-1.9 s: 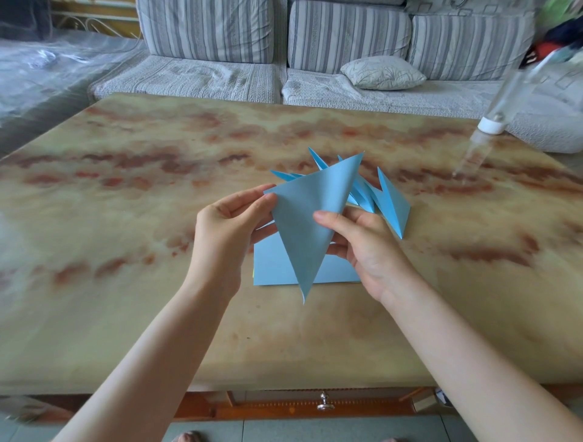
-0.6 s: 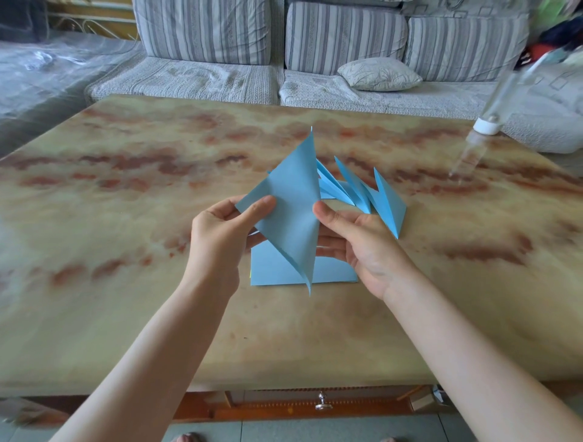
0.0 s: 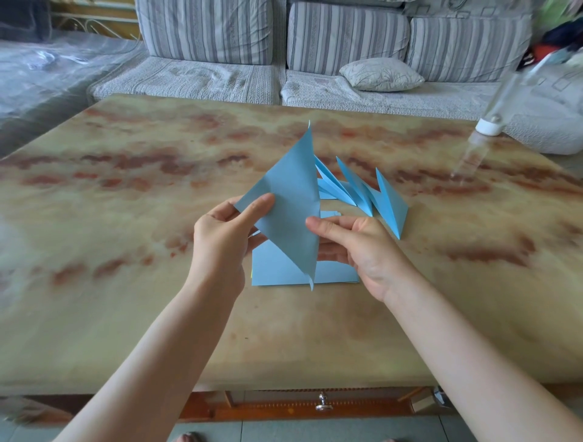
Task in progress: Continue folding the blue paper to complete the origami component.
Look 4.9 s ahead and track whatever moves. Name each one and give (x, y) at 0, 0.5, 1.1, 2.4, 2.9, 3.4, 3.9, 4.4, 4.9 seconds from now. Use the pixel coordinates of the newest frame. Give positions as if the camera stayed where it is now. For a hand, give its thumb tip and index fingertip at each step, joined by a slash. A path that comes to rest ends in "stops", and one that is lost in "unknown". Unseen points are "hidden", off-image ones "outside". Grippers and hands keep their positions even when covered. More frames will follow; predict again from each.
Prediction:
light blue origami paper: (290, 205) (280, 196) (273, 190) (263, 188) (264, 189) (291, 204) (298, 209) (312, 251) (308, 252)
left hand: (271, 196)/(268, 197) (260, 192)/(256, 193) (253, 189)/(250, 190) (240, 183)/(236, 184) (242, 186)/(238, 186) (269, 199)/(268, 198) (281, 205)/(273, 199) (312, 221)/(314, 203) (311, 220)/(310, 222)
right hand: (308, 222)/(301, 230) (301, 232)/(295, 239) (299, 236)/(291, 245) (293, 263)/(290, 270) (292, 263)/(293, 275) (316, 199)/(314, 202) (320, 202)/(320, 202) (307, 222)/(307, 225) (308, 225)/(308, 227)

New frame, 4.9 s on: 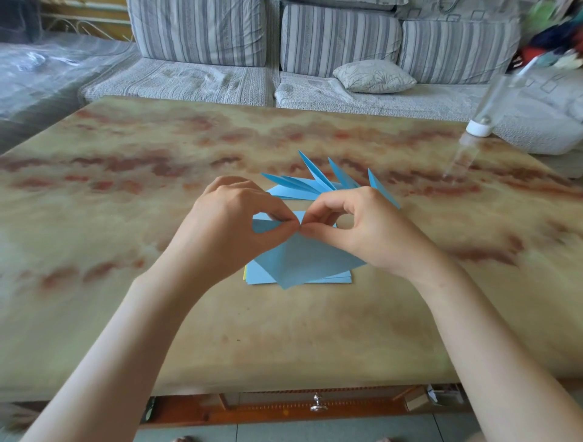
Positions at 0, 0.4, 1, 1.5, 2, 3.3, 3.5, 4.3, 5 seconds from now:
light blue origami paper: (299, 253) (296, 252) (307, 247) (315, 247) (309, 242) (287, 271) (285, 273) (287, 276) (280, 275)
left hand: (300, 222)/(300, 224) (288, 222)/(291, 225) (271, 223)/(275, 223) (265, 214)/(264, 227) (264, 209)/(266, 195) (279, 188)/(281, 201) (277, 189)/(277, 205) (282, 191)/(280, 204) (284, 202)/(280, 198)
right hand: (299, 226)/(299, 229) (302, 226)/(303, 228) (314, 222)/(319, 225) (321, 222)/(327, 225) (324, 216)/(326, 220) (289, 225)/(291, 221) (286, 225)/(289, 222) (286, 223)/(284, 223) (282, 222)/(280, 223)

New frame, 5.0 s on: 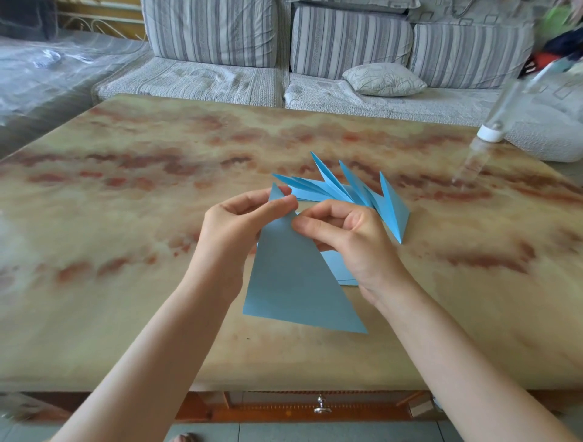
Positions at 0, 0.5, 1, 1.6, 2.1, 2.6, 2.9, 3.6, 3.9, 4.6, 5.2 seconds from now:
light blue origami paper: (291, 275) (291, 275) (294, 296) (294, 283) (278, 274) (248, 246) (238, 237) (278, 280) (281, 262) (291, 230) (292, 232)
left hand: (298, 203)/(293, 199) (284, 185)/(287, 200) (247, 172)/(249, 181) (296, 204)/(286, 216) (272, 185)/(263, 203) (222, 168)/(217, 186) (196, 164)/(194, 182) (279, 194)/(273, 211) (286, 196)/(296, 213) (279, 197)/(300, 199) (279, 190)/(308, 201)
right hand: (295, 223)/(293, 224) (292, 226)/(293, 227) (289, 240)/(295, 245) (296, 219)/(294, 225) (291, 229)/(291, 238) (305, 253)/(309, 263) (317, 267)/(324, 277) (307, 267)/(297, 244) (309, 267)/(308, 256) (319, 240)/(318, 228) (318, 240)/(320, 232)

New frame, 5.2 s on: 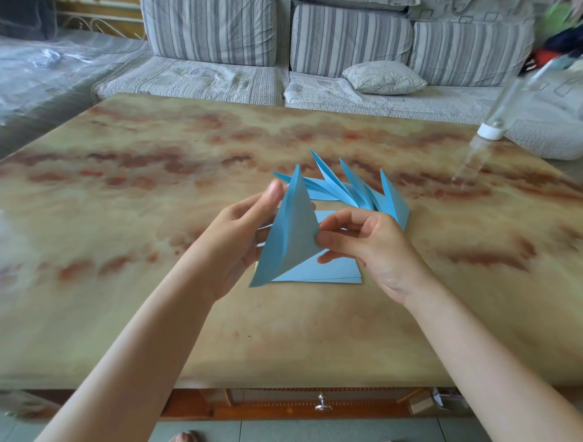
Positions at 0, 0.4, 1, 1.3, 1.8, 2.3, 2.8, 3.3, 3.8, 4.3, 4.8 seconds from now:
light blue origami paper: (292, 231) (297, 225) (292, 224) (288, 227) (289, 231) (299, 230) (300, 240) (307, 228) (309, 222) (307, 222) (310, 243)
left hand: (280, 188)/(309, 199) (286, 230)/(300, 200) (281, 223)/(290, 191) (281, 221)/(290, 189) (289, 208)/(291, 194) (297, 207)/(295, 193) (278, 190)/(282, 182) (270, 188)/(276, 178) (265, 188)/(271, 180) (262, 189)/(266, 179) (301, 217)/(297, 209)
right hand: (319, 238)/(320, 230) (320, 236)/(320, 232) (315, 235)/(311, 240) (314, 234)/(312, 240) (314, 230)/(317, 235) (314, 219)/(314, 221) (313, 223)/(316, 226) (328, 208)/(318, 209) (334, 202)/(328, 201) (333, 203)/(329, 202) (323, 217)/(325, 217)

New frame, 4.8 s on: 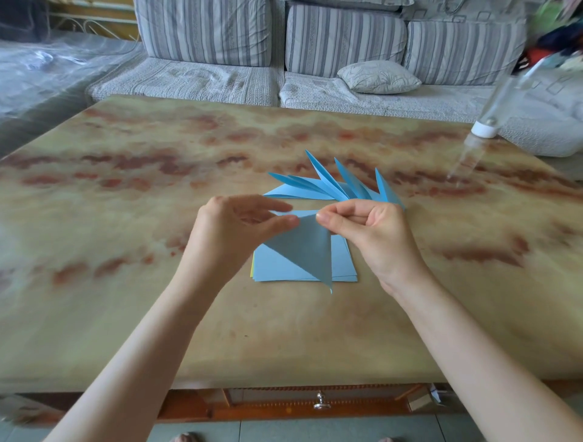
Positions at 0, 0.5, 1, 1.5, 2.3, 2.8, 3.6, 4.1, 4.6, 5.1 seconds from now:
light blue origami paper: (305, 242) (309, 240) (296, 260) (290, 258) (283, 246) (283, 246) (280, 245) (274, 236) (293, 248) (297, 255)
left hand: (296, 216)/(292, 208) (296, 215)/(293, 220) (308, 221)/(305, 225) (290, 214)/(289, 219) (274, 206)/(274, 212) (274, 210)/(270, 214) (269, 206)/(265, 210) (261, 198)/(259, 204) (287, 210)/(283, 216) (294, 214)/(293, 223)
right hand: (318, 216)/(319, 216) (317, 219)/(319, 217) (302, 236)/(303, 232) (301, 240)/(301, 249) (306, 251)/(303, 262) (307, 257)/(307, 268) (307, 249)/(315, 272) (314, 252)/(317, 259) (307, 222)/(305, 220) (306, 234)/(305, 232)

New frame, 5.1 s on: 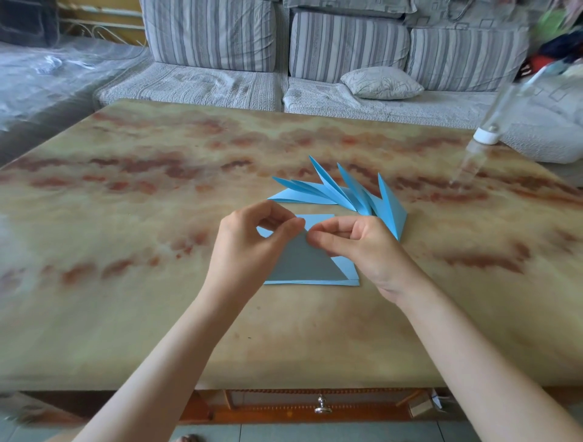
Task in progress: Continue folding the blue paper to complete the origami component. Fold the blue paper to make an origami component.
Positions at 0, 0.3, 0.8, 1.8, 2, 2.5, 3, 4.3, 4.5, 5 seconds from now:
light blue origami paper: (301, 259) (270, 237) (283, 247) (238, 195) stops
light blue origami paper: (346, 269) (346, 269) (346, 269) (346, 269) (296, 249) (298, 239) (288, 229) (303, 235) (297, 244) (297, 246)
left hand: (298, 218)/(297, 228) (263, 194)/(262, 203) (279, 208)/(275, 217) (214, 207)/(218, 202) (218, 204)/(215, 196) (250, 212)/(256, 215) (263, 202)/(265, 211) (275, 206)/(284, 212) (291, 220)/(290, 210) (289, 220)/(292, 211)
right hand: (309, 238)/(308, 237) (318, 246)/(314, 249) (316, 230)/(312, 230) (299, 282)/(300, 241) (300, 281)/(298, 244) (315, 258)/(310, 260) (316, 250)/(313, 246) (330, 226)/(336, 221) (319, 234)/(325, 229) (321, 230)/(326, 224)

